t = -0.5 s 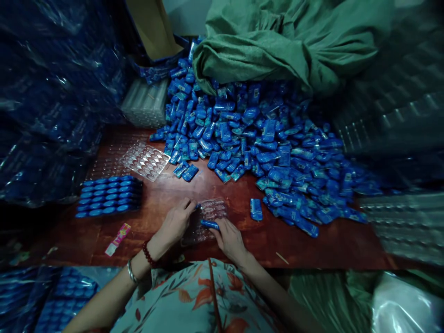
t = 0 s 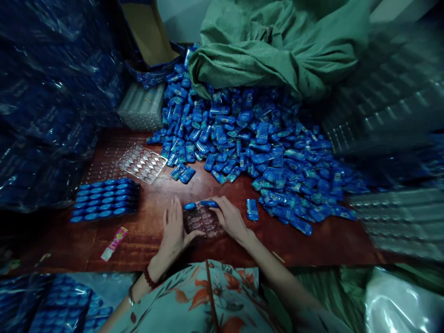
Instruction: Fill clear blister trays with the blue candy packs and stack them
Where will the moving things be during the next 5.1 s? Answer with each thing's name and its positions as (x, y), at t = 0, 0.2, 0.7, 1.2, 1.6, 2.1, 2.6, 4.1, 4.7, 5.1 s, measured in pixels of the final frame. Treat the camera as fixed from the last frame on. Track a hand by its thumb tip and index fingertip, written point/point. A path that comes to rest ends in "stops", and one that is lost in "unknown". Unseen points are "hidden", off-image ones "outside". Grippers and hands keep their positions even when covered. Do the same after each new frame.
blue candy pack: (253, 209) (253, 209) (254, 204) (246, 212) (219, 213) (211, 213) stops
blue candy pack: (187, 175) (187, 175) (187, 175) (187, 177) (180, 219) (198, 212) hidden (195, 212) stops
blue candy pack: hidden hidden hidden hidden hidden hidden hidden (185, 227) (192, 222) (193, 224)
blue candy pack: hidden hidden hidden hidden hidden hidden hidden (235, 220) (215, 221) (209, 222)
left hand: (201, 226)/(179, 198) (201, 229)/(182, 202) (192, 217)/(177, 193) (185, 180)/(186, 175) (174, 224)/(175, 217) (191, 223)/(202, 216) (195, 219)/(205, 213) (185, 232)/(185, 218) (191, 224)/(194, 217) (186, 225)/(195, 219)
right hand: (214, 208)/(210, 203) (213, 203)/(205, 202) (231, 208)/(232, 197) (244, 213)/(247, 199) (225, 217)/(221, 211) (214, 217)/(205, 212) (211, 215)/(205, 207) (235, 219)/(238, 210) (224, 228)/(213, 220) (221, 226)/(209, 223)

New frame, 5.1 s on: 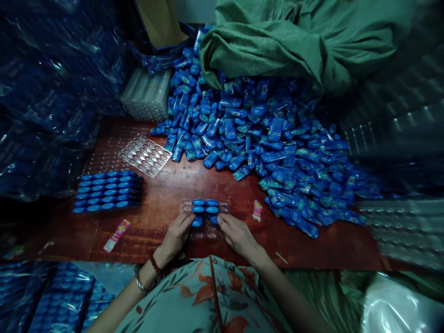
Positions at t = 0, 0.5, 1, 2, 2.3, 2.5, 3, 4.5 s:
blue candy pack: hidden hidden hidden (195, 224) (197, 224) (200, 219) (207, 205) (207, 205)
blue candy pack: hidden hidden hidden (213, 226) (217, 228) (214, 227) (219, 208) (219, 208)
left hand: (189, 222)/(199, 215) (193, 219)/(198, 211) (208, 172)/(210, 161) (187, 231)/(194, 220) (192, 235)/(205, 225) (196, 236)/(208, 226) (222, 172)/(220, 163) (177, 237)/(175, 231)
right hand: (225, 225)/(214, 221) (215, 224)/(209, 217) (247, 177)/(238, 170) (230, 235)/(213, 225) (220, 235)/(209, 226) (214, 236)/(206, 225) (237, 175)/(238, 163) (232, 242)/(222, 234)

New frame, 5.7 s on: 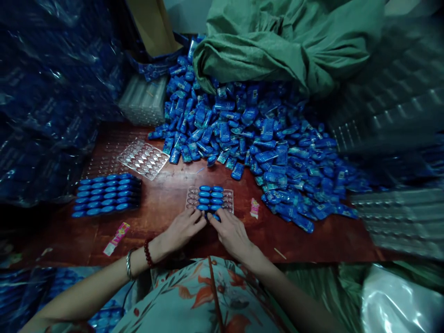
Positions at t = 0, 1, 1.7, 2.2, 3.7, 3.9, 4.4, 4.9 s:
blue candy pack: hidden hidden (194, 174) (197, 223) (198, 216) stops
blue candy pack: (237, 171) (237, 171) (239, 172) (246, 212) (211, 219) stops
blue candy pack: hidden hidden hidden hidden hidden (215, 163) (205, 176) (181, 184)
blue candy pack: hidden hidden hidden hidden (232, 160) (236, 175) (233, 179) (235, 187)
left hand: (197, 224)/(205, 220) (201, 219)/(209, 213) (195, 174)/(197, 169) (189, 230)/(194, 221) (221, 166)/(228, 159) (207, 172)/(220, 168) (198, 171)/(208, 172) (179, 188)/(178, 182)
right hand: (215, 221)/(207, 214) (218, 218)/(212, 207) (244, 182)/(234, 172) (245, 212)/(245, 203) (230, 173)/(223, 164) (244, 191)/(229, 179) (244, 182)/(235, 174) (242, 194)/(235, 187)

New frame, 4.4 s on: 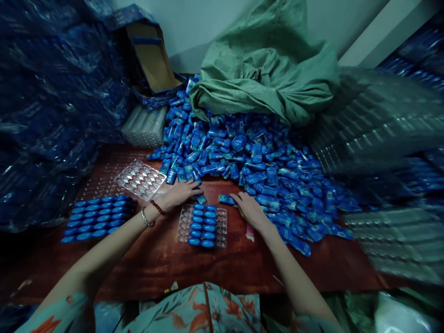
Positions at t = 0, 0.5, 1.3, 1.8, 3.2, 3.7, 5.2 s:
blue candy pack: (200, 197) (176, 206) (187, 203) hidden (185, 205) stops
blue candy pack: (227, 200) (227, 209) (222, 210) hidden (218, 212) stops
blue candy pack: hidden hidden hidden hidden (220, 224) (232, 224) (223, 301)
left hand: (193, 192)/(203, 192) (174, 210)/(173, 203) (182, 208)/(186, 210) (188, 210)/(193, 212) (174, 221)/(183, 215) (181, 219)/(189, 217) (237, 294)/(230, 299)
right hand: (238, 203)/(229, 195) (236, 216)/(229, 208) (234, 216)/(222, 210) (220, 214)/(215, 214) (232, 232)/(219, 222) (236, 228)/(237, 218) (219, 270)/(203, 255)

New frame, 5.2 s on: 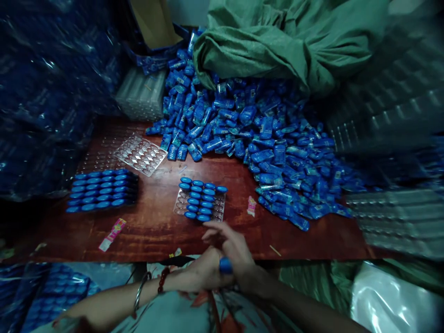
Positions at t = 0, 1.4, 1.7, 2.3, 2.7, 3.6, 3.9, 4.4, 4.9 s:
blue candy pack: (225, 265) (223, 192) stops
blue candy pack: hidden (179, 153) (179, 148) (169, 199) (185, 193) (185, 189) stops
blue candy pack: hidden (192, 152) (192, 152) (249, 196) (237, 199) (223, 197) stops
blue candy pack: hidden hidden hidden (168, 153) (168, 153) (167, 154) (174, 150) (168, 188) (180, 200)
blue candy pack: hidden hidden hidden hidden hidden hidden (268, 189) (262, 175) (226, 205)
left hand: (237, 260)/(230, 263) (174, 170)/(176, 163) (184, 153)/(182, 140) (162, 201)/(161, 195) (178, 197)/(188, 191) (170, 163)/(170, 154) (172, 156)/(173, 145) (167, 191)/(162, 184) (175, 206)/(185, 199)
right hand: (222, 239)/(206, 226) (229, 186)/(228, 179) (195, 156)/(196, 153) (251, 203)/(245, 199) (241, 203)/(240, 196) (227, 203)/(216, 197) (253, 194)/(250, 192) (259, 181)/(260, 173) (235, 212)/(227, 205)

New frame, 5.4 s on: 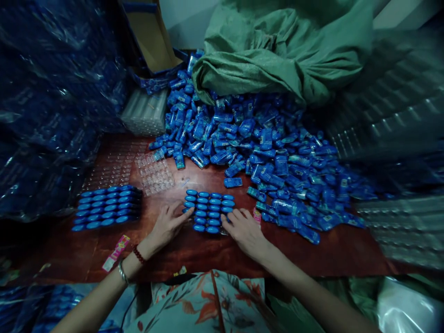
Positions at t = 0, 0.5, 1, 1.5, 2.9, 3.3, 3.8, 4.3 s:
blue candy pack: (180, 161) (177, 158) (165, 218) (185, 220) (185, 215) stops
blue candy pack: (233, 182) (230, 182) (245, 231) (225, 226) (225, 223) stops
blue candy pack: hidden hidden hidden hidden (180, 181) (169, 232) (181, 224) (184, 222)
blue candy pack: hidden hidden hidden hidden (247, 228) (244, 239) (237, 238) (241, 233)
left hand: (183, 219)/(193, 211) (184, 161)/(180, 152) (161, 220)/(159, 216) (180, 226)/(189, 223) (176, 185)/(173, 181) (163, 235)/(160, 227) (172, 232)/(185, 221) (174, 232)/(188, 223)
right hand: (228, 225)/(220, 221) (236, 186)/(227, 178) (250, 232)/(248, 226) (237, 229)/(225, 222) (250, 226)/(255, 218) (244, 232)/(244, 223) (241, 242)/(243, 231) (246, 236)/(249, 236)

